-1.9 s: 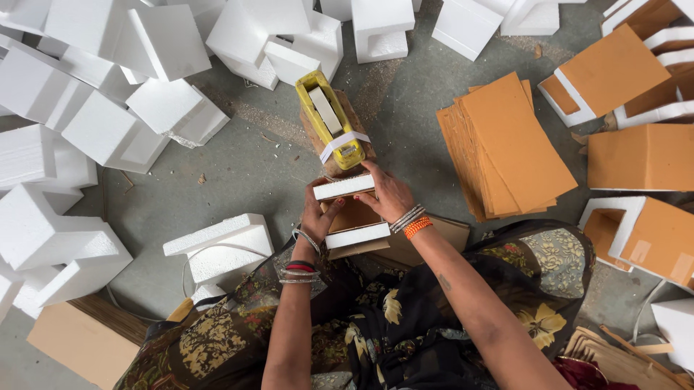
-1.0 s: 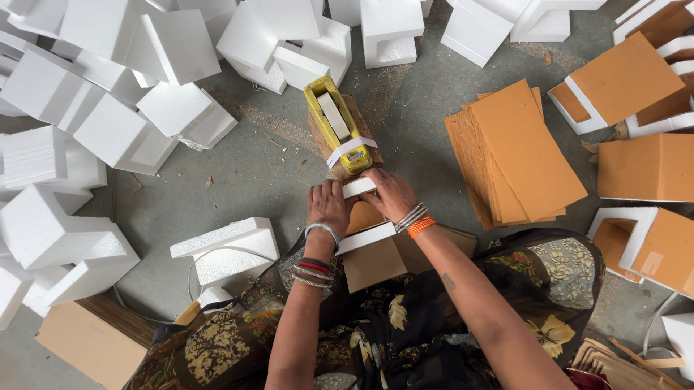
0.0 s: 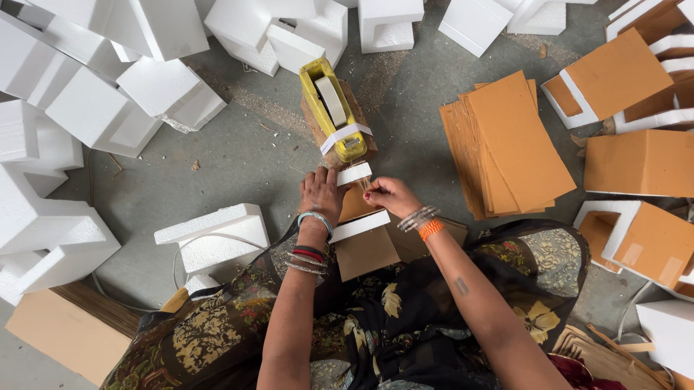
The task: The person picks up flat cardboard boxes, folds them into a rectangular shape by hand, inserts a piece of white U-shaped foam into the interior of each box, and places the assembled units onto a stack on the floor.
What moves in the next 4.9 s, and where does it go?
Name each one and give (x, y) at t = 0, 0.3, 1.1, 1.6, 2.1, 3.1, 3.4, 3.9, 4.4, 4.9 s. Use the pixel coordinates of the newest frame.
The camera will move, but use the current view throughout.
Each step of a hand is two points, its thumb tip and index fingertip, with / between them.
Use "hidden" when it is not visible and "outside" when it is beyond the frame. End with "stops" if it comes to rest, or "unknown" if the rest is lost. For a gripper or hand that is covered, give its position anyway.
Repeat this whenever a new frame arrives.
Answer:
U-shaped white foam piece with orange cardboard: (354, 206) (354, 205) (355, 208) (358, 216) (361, 220) (381, 209) (381, 209) (382, 204) (379, 198) (382, 197)
left hand: (345, 189)/(336, 171) (344, 189)/(337, 171) (343, 192)/(338, 172) (346, 201)/(343, 177) (350, 204)/(349, 181) (360, 194)/(355, 172) (361, 193)/(355, 174) (357, 191)/(349, 171) (356, 190)/(348, 168) (360, 187)/(348, 165)
right hand: (366, 194)/(367, 194) (363, 183)/(372, 170) (355, 162)/(360, 127) (354, 158)/(358, 124) (363, 167)/(367, 136) (396, 190)/(396, 169) (381, 144)/(375, 136) (367, 196)/(367, 197) (363, 195)/(364, 197) (365, 183)/(378, 184)

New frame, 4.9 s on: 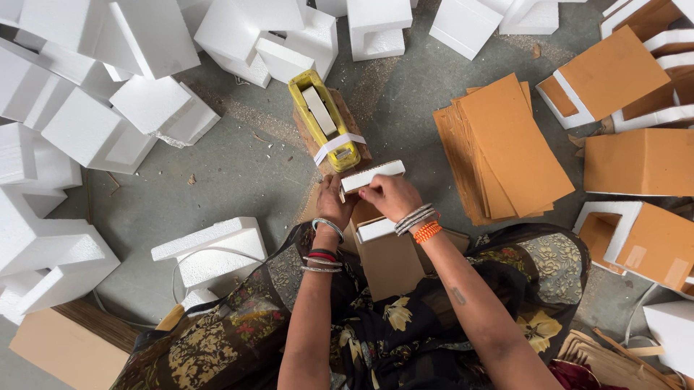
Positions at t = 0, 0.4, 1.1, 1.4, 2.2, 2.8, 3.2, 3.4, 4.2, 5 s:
U-shaped white foam piece with orange cardboard: (380, 206) (380, 211) (383, 229) (381, 228) (404, 218) (377, 224) (357, 210) (358, 208) (353, 216) (349, 212)
left hand: (357, 196)/(344, 175) (356, 200)/(343, 177) (365, 219)/(351, 195) (364, 219)/(356, 195) (367, 216)/(358, 211) (369, 209)/(360, 183) (358, 191)/(356, 167) (355, 192)/(354, 167) (342, 200)/(322, 181) (345, 197)/(330, 180)
right hand: (362, 193)/(375, 193) (346, 171)/(349, 134) (355, 190)/(360, 144) (356, 182)/(360, 146) (407, 212)/(413, 188) (399, 260)/(412, 222) (394, 213)/(401, 177) (374, 192)/(378, 156) (358, 194)/(361, 173) (342, 150)/(348, 148)

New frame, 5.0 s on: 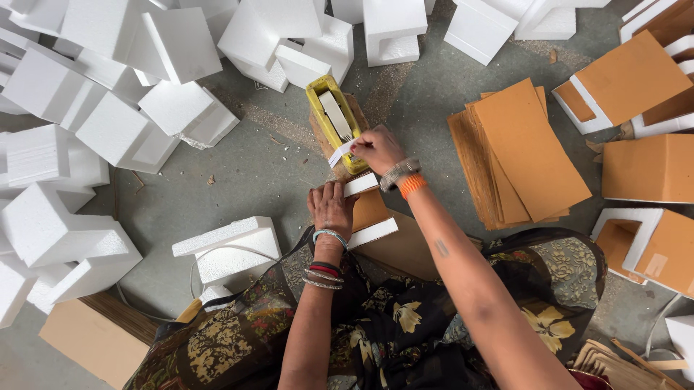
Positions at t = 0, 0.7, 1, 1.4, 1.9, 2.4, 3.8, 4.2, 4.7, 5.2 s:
U-shaped white foam piece with orange cardboard: (360, 212) (362, 212) (365, 212) (365, 212) (366, 221) (370, 227) (384, 201) (387, 221) (389, 221) (391, 208)
left hand: (356, 197)/(342, 181) (354, 197)/(343, 181) (353, 198)/(344, 180) (351, 200)/(344, 181) (353, 209)/(348, 187) (357, 213)/(353, 191) (357, 204)/(346, 189) (361, 212)/(358, 194) (362, 211)/(356, 192) (365, 202)/(355, 185)
right hand: (354, 152)/(360, 150) (369, 191)/(379, 185) (375, 190)/(383, 168) (361, 175)/(367, 142) (358, 168)/(365, 133) (368, 181)/(375, 144) (393, 166)/(375, 156) (408, 181)/(392, 175) (350, 154)/(357, 155) (376, 208)/(378, 210)

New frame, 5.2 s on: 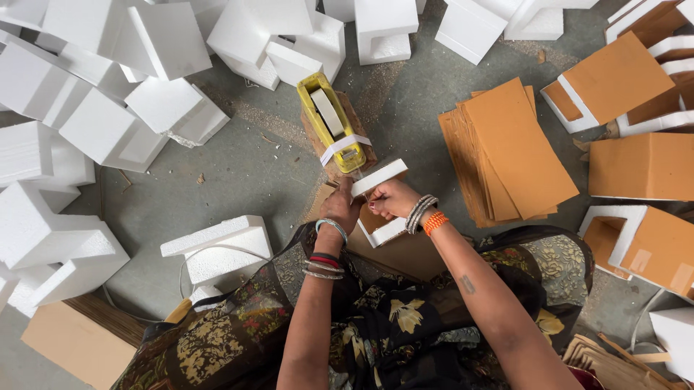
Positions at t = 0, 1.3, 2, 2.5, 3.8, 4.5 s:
U-shaped white foam piece with orange cardboard: (386, 204) (383, 206) (388, 229) (388, 234) (362, 215) (368, 214)
left hand: (360, 198)/(349, 180) (364, 199)/(353, 179) (370, 223)/(361, 197) (369, 225)/(359, 198) (349, 207)/(340, 183) (347, 204)/(346, 184)
right hand: (371, 204)/(372, 206) (351, 168)/(349, 133) (363, 188)/(363, 144) (355, 186)/(367, 154) (342, 140)/(347, 141) (368, 220)/(369, 207)

